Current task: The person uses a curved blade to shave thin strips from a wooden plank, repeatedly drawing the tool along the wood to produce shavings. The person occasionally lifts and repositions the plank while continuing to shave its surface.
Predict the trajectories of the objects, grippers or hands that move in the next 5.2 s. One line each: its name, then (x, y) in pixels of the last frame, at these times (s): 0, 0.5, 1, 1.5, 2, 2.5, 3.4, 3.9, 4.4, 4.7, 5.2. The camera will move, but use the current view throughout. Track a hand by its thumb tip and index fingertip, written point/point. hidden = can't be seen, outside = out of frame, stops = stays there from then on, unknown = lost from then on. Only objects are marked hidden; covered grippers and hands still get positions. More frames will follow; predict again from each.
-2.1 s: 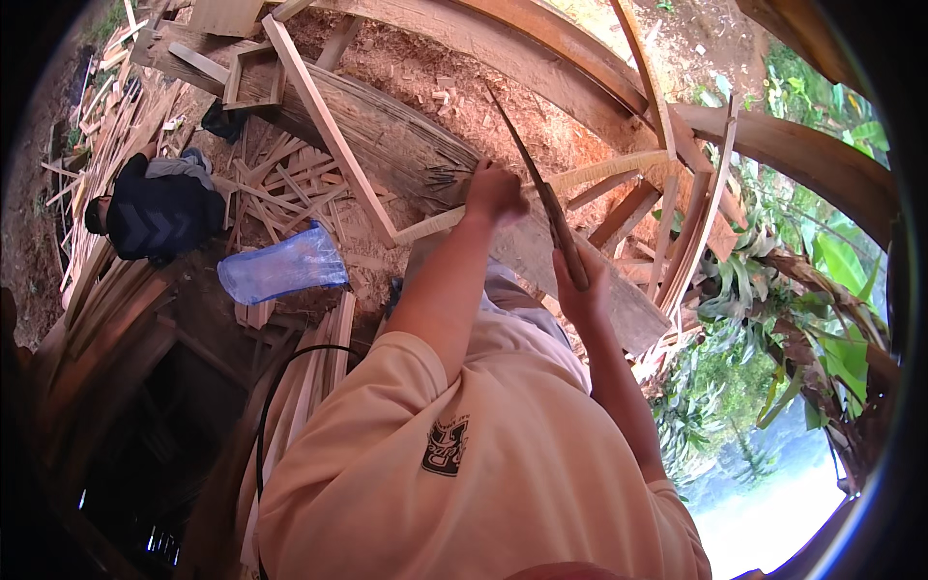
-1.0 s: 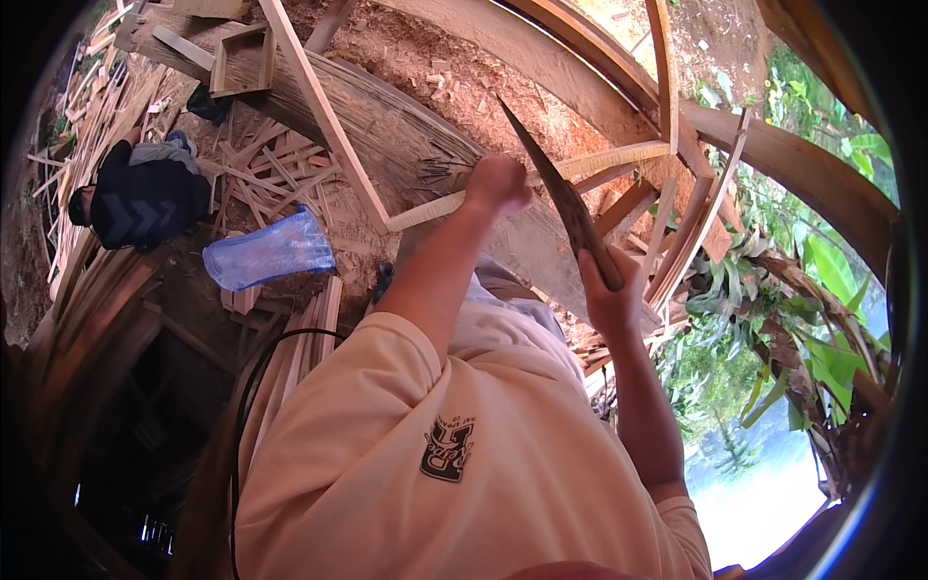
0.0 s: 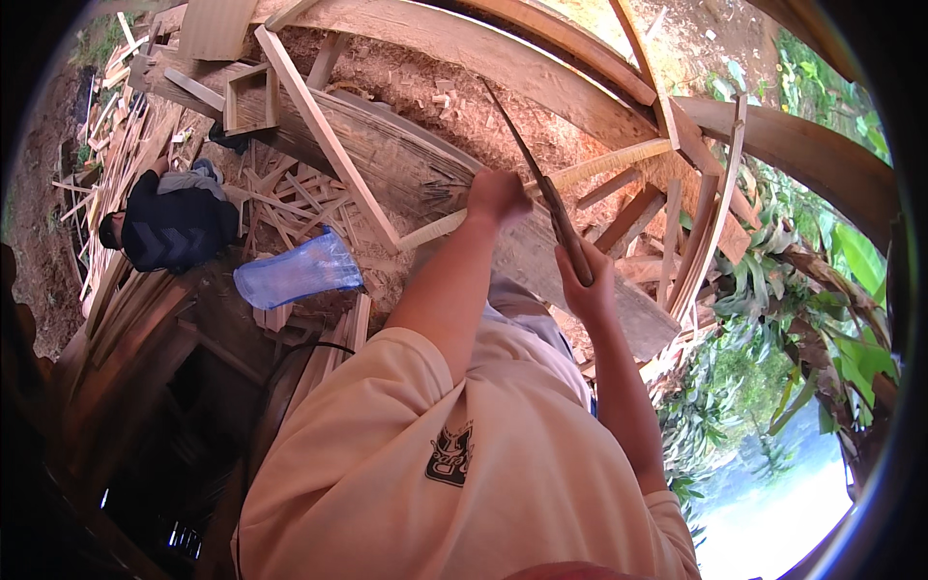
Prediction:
hand saw with wooden handle: (545, 188) (586, 274) (582, 262) (564, 231) (540, 179) (542, 192) (544, 192) (541, 174) (562, 157) (595, 155) (579, 161)
large frame of wooden slats: (534, 187) (535, 189) (535, 192) (535, 192) (533, 195) (530, 186) (525, 192) (535, 185) (547, 173) (575, 176) (569, 173)
left hand: (516, 201)/(510, 204) (522, 201)/(511, 208) (525, 202)/(513, 210) (524, 205)/(512, 210) (526, 211)/(511, 212) (515, 195)/(505, 198) (514, 190)/(498, 162) (347, 160)/(336, 167) (359, 167)/(343, 172) (391, 188)/(372, 191) (386, 187)/(363, 194)
right hand: (563, 254)/(571, 268) (603, 357)/(609, 377) (607, 341)/(611, 359) (581, 303)/(587, 323) (562, 238)/(572, 257) (557, 259)/(563, 271) (559, 257)/(566, 271) (574, 247)/(583, 261) (606, 222)/(612, 233) (641, 212)/(643, 218) (619, 220)/(626, 226)

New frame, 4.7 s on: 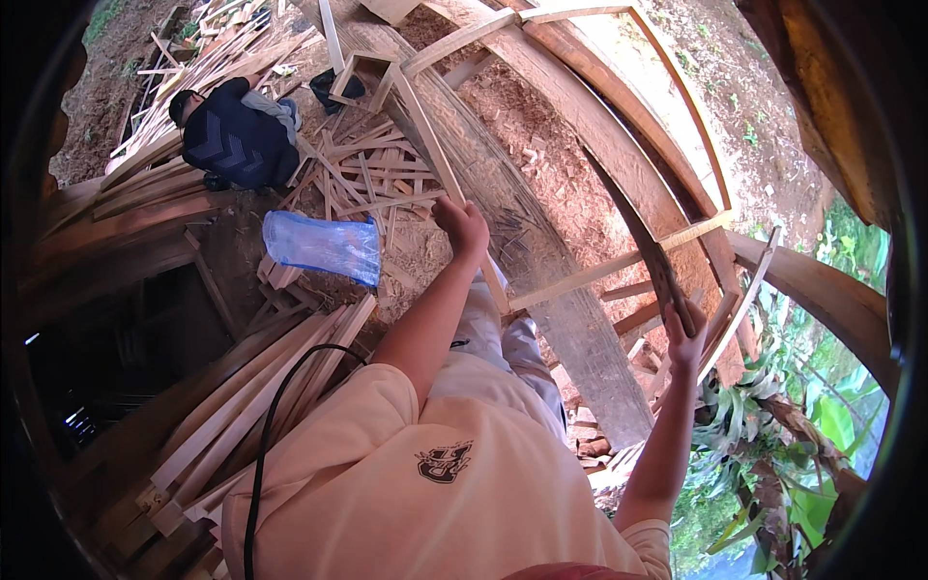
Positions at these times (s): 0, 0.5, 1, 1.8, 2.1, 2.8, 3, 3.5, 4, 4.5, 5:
hand saw with wooden handle: (650, 246) (635, 247) (634, 249) (613, 256) (612, 262) (636, 337) (637, 319) (636, 317) (615, 258) (612, 255) (636, 346)
large frame of wooden slats: (624, 261) (616, 259) (621, 256) (592, 245) stops
left hand: (469, 204)/(451, 198) (462, 202)/(439, 198) (622, 270)/(610, 254) (586, 255)/(580, 244) (587, 261)/(576, 254) (591, 263)/(571, 261) (588, 261)/(570, 259) (580, 262)/(567, 266) (583, 267)/(571, 266) (582, 266)/(570, 261) (581, 263)/(569, 259)
right hand: (670, 305)/(669, 312) (649, 306)/(652, 315) (648, 306)/(648, 317) (613, 306)/(615, 317) (617, 320)/(618, 335) (643, 419)/(644, 435) (649, 397)/(649, 413) (642, 390)/(644, 408) (622, 315)/(624, 332) (627, 323)/(630, 336) (643, 428)/(644, 436)

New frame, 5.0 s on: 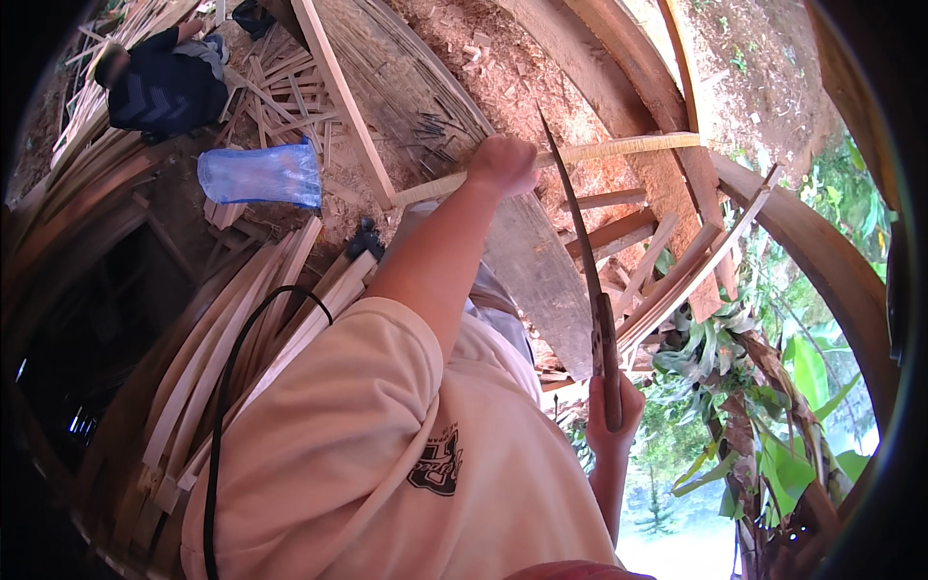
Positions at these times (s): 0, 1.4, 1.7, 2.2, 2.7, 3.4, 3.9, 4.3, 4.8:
hand saw with wooden handle: (592, 278) (582, 148) (562, 133) (555, 127) (559, 125) (613, 274) (590, 292) (580, 297) (626, 242)
large frame of wooden slats: (545, 159) (559, 179) (560, 181) (560, 179) (560, 177) (562, 174) (559, 164) (563, 167) (568, 176)
left hand: (530, 173)/(514, 168) (542, 192)/(539, 195) (543, 192)/(540, 194) (545, 188)/(542, 193) (543, 185)/(540, 189) (544, 182)/(541, 184) (542, 175)/(536, 177) (540, 181)/(538, 186) (550, 181)/(544, 186)
right hand: (596, 379)/(598, 387) (616, 200)/(619, 222) (580, 149)/(580, 169) (568, 134)/(573, 155) (587, 129)/(592, 142) (634, 390)/(634, 401) (574, 395)/(579, 406) (560, 400)/(564, 405) (671, 319)/(671, 349)

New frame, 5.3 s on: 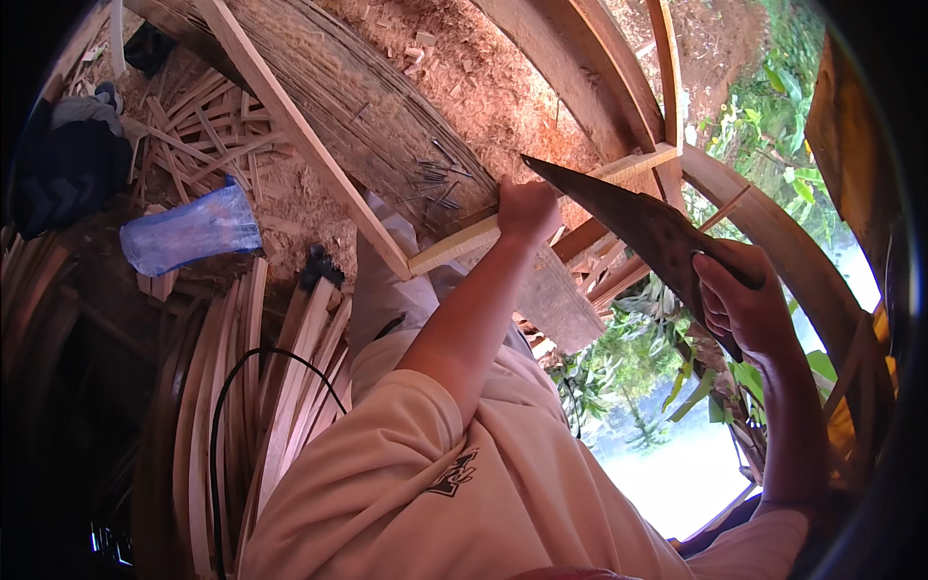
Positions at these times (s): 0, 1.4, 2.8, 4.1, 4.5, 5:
hand saw with wooden handle: (645, 229) (573, 173) (590, 181) (586, 198) (576, 197) (625, 287)
large frame of wooden slats: (557, 197) (555, 200) (556, 199) (538, 184) stops
left hand: (545, 207)/(541, 212) (551, 210)/(544, 213) (548, 206)/(539, 206) (523, 200)/(513, 199) stops
right hand: (697, 261)/(699, 278) (596, 179)/(593, 191) (610, 184)/(607, 196) (596, 240)/(597, 250) (587, 256)/(589, 263) (642, 346)/(640, 352)

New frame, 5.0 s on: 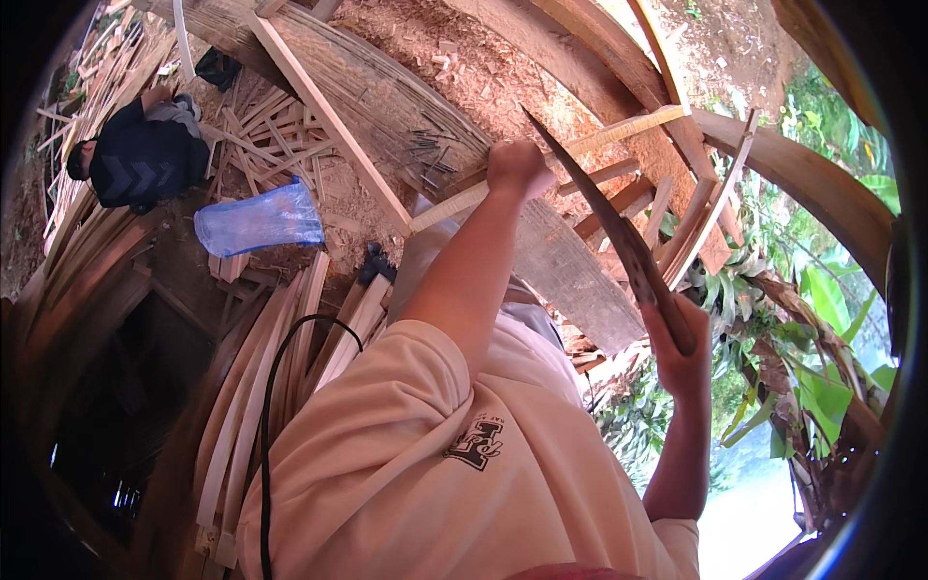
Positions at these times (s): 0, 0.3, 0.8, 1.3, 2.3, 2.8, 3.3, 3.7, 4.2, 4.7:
hand saw with wooden handle: (619, 235) (636, 267) (560, 138) (565, 151) (570, 167) (567, 160) (646, 272) (642, 255) (578, 157) (575, 163)
large frame of wooden slats: (551, 159) (553, 156) (557, 165) (550, 159) (545, 158) (550, 158) (559, 164) (567, 169) (570, 176) (563, 166)
left hand: (536, 174)/(532, 175) (535, 174)/(533, 179) (542, 181)/(537, 185) (534, 174)/(529, 176) (534, 169)/(522, 173) (540, 170)/(529, 174) (545, 173)/(540, 184) (549, 181)/(548, 187) (555, 188)/(552, 193) (549, 179)/(545, 185)
right hand: (647, 307)/(648, 319) (655, 356)/(657, 374) (574, 172)/(580, 187) (582, 204)/(587, 216) (589, 228)/(598, 236) (585, 224)/(596, 234) (673, 356)/(674, 363) (676, 345)/(681, 364) (601, 193)/(605, 204) (604, 233)/(605, 240)

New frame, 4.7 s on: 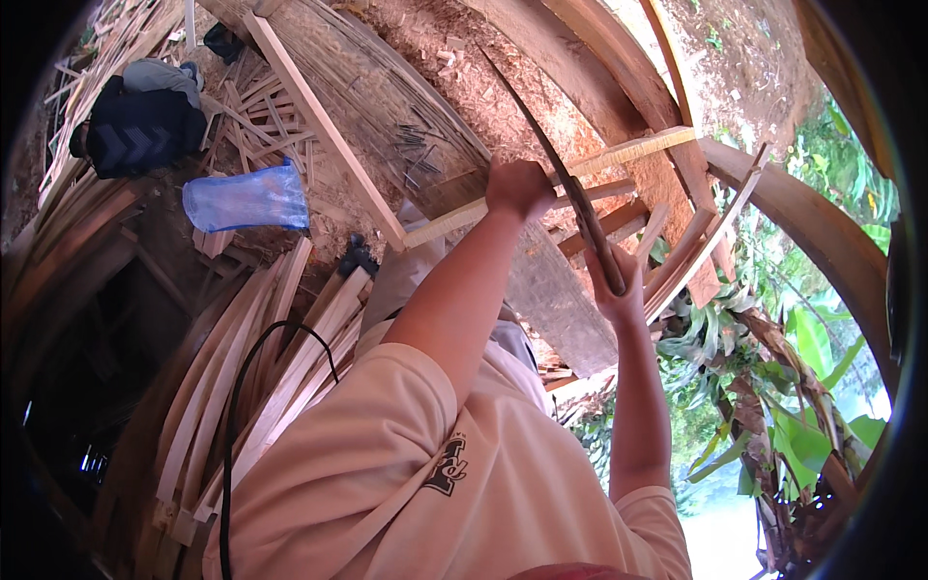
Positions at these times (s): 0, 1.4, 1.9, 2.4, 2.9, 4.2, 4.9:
hand saw with wooden handle: (566, 177) (555, 160) (564, 180) (627, 303) (609, 256) (592, 243) (648, 259)
right hand: (588, 254)/(589, 260) (579, 205)/(586, 220) (583, 254)/(585, 265) (638, 391)/(643, 404) (636, 353)/(642, 373) (606, 326)/(612, 337) (700, 356)/(715, 343)

